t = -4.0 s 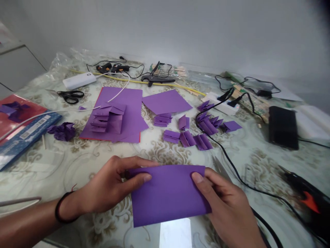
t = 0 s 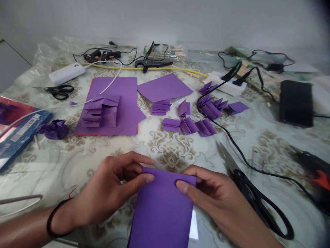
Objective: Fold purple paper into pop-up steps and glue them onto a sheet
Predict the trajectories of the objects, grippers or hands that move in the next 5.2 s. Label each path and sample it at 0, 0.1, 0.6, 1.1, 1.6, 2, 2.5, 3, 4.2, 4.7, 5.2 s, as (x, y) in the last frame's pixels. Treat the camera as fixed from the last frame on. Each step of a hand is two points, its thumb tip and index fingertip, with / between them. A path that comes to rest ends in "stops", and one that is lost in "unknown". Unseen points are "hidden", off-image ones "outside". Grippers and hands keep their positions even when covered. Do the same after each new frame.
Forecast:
left hand: (153, 175)/(156, 167) (153, 176)/(156, 168) (154, 173)/(154, 172) (153, 174)/(153, 171) (154, 176)/(158, 171) (154, 176)/(156, 173) (153, 176)/(156, 173) (154, 181)/(164, 177) (152, 175)/(165, 170) (152, 175)/(162, 169) (150, 167)/(160, 162)
right hand: (173, 180)/(180, 192) (173, 180)/(180, 193) (175, 174)/(175, 185) (176, 175)/(178, 185) (175, 176)/(178, 186) (176, 176)/(179, 187) (173, 178)/(180, 192) (172, 182)/(183, 198) (180, 170)/(195, 198) (183, 168)/(199, 196) (170, 174)/(179, 199)

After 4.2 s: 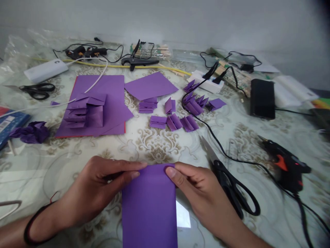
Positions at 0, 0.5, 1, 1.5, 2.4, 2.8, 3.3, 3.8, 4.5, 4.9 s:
purple paper sheet folded in half: (150, 209) (150, 209) (147, 208) (145, 199) (141, 173) (140, 168) (137, 166) (149, 185) (155, 197) (156, 200)
left hand: (138, 172)/(150, 166) (138, 173)/(148, 166) (136, 165)/(145, 159) (131, 155)/(138, 148) (123, 144)/(128, 136) (120, 139)/(124, 131) (117, 136)/(120, 129) (126, 149)/(131, 141) (132, 160)/(140, 153) (135, 161)/(143, 156)
right hand: (164, 166)/(178, 190) (167, 163)/(182, 187) (154, 170)/(164, 193) (152, 170)/(157, 186) (156, 171)/(172, 191) (156, 168)/(160, 184) (156, 170)/(166, 185) (163, 166)/(164, 177) (165, 164)/(164, 174) (165, 163)/(167, 177)

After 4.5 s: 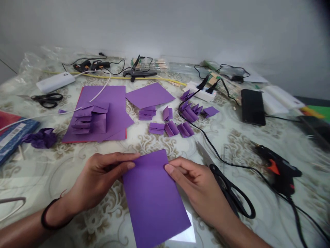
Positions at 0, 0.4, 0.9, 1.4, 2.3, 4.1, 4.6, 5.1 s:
purple paper sheet folded in half: (154, 197) (155, 200) (152, 225) (123, 179) (142, 193) (147, 211) (147, 213) (146, 186)
left hand: (133, 162)/(140, 156) (136, 164)/(144, 159) (148, 191)/(150, 196) (112, 140)/(112, 145) unknown
right hand: (163, 166)/(163, 176) (164, 165)/(166, 179) (148, 194)/(155, 209) (162, 174)/(167, 190) (153, 183)/(161, 201) (155, 186)/(178, 206) (154, 185)/(171, 204) (159, 171)/(161, 188)

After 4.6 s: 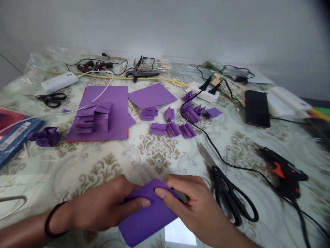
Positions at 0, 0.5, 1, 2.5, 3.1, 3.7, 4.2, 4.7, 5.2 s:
purple paper sheet folded in half: (148, 212) (147, 186) (147, 190) (161, 157) (159, 161) (156, 162) (150, 173) (149, 181) (149, 185)
left hand: (148, 202)/(132, 214) (142, 176)/(124, 196) (144, 177)/(120, 197) (141, 165)/(134, 184) (136, 164)/(139, 146) (134, 163)/(118, 179) (143, 170)/(137, 186) (145, 176)/(135, 192) (145, 175)/(132, 192)
right hand: (155, 184)/(171, 204) (160, 171)/(161, 188) (174, 162)/(184, 191) (170, 162)/(174, 179) (166, 166)/(172, 186) (161, 166)/(167, 192) (162, 169)/(178, 193) (168, 160)/(176, 185) (168, 165)/(185, 186)

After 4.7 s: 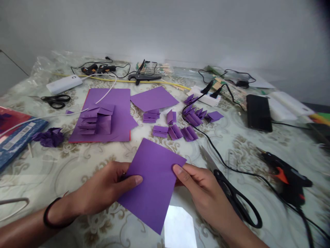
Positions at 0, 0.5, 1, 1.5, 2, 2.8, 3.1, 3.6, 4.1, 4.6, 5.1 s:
purple paper sheet folded in half: (152, 183) (152, 187) (152, 187) (151, 186) (149, 175) (140, 156) (145, 171) (161, 181) (156, 186) (156, 196) (154, 209)
left hand: (148, 178)/(138, 194) (148, 177)/(135, 194) (146, 177)/(133, 194) (147, 178)/(126, 194) (142, 169)/(131, 184) (135, 156)/(127, 168) (142, 165)/(139, 176) (145, 179)/(139, 189) (140, 169)/(140, 167) (141, 173)/(147, 164) (147, 184)/(154, 176)
right hand: (171, 162)/(179, 188) (171, 167)/(188, 190) (171, 166)/(182, 188) (178, 160)/(185, 187) (158, 175)/(167, 194) (157, 187)/(155, 170) (171, 182)/(159, 173) (173, 168)/(172, 177) (166, 168)/(169, 183) (164, 168)/(166, 186) (158, 179)/(167, 198)

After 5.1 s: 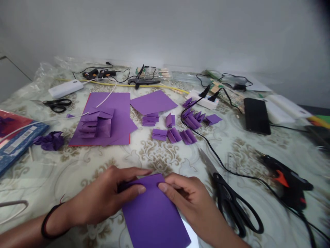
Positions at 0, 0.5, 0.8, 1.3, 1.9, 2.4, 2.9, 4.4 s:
purple paper sheet folded in half: (153, 214) (153, 225) (148, 225) (127, 174) (145, 218) (132, 214) (148, 207) (131, 191)
left hand: (146, 188)/(154, 180) (148, 198)/(133, 208) (145, 190)/(136, 206) (116, 144)/(109, 158) (144, 184)/(148, 191) (132, 173)/(137, 180) (142, 180)/(148, 183) (127, 169)/(132, 173)
right hand: (157, 183)/(167, 203) (149, 193)/(154, 208) (150, 196)/(155, 209) (172, 167)/(171, 178) (157, 190)/(157, 198) (161, 189)/(164, 198) (160, 184)/(159, 190) (169, 176)/(169, 185)

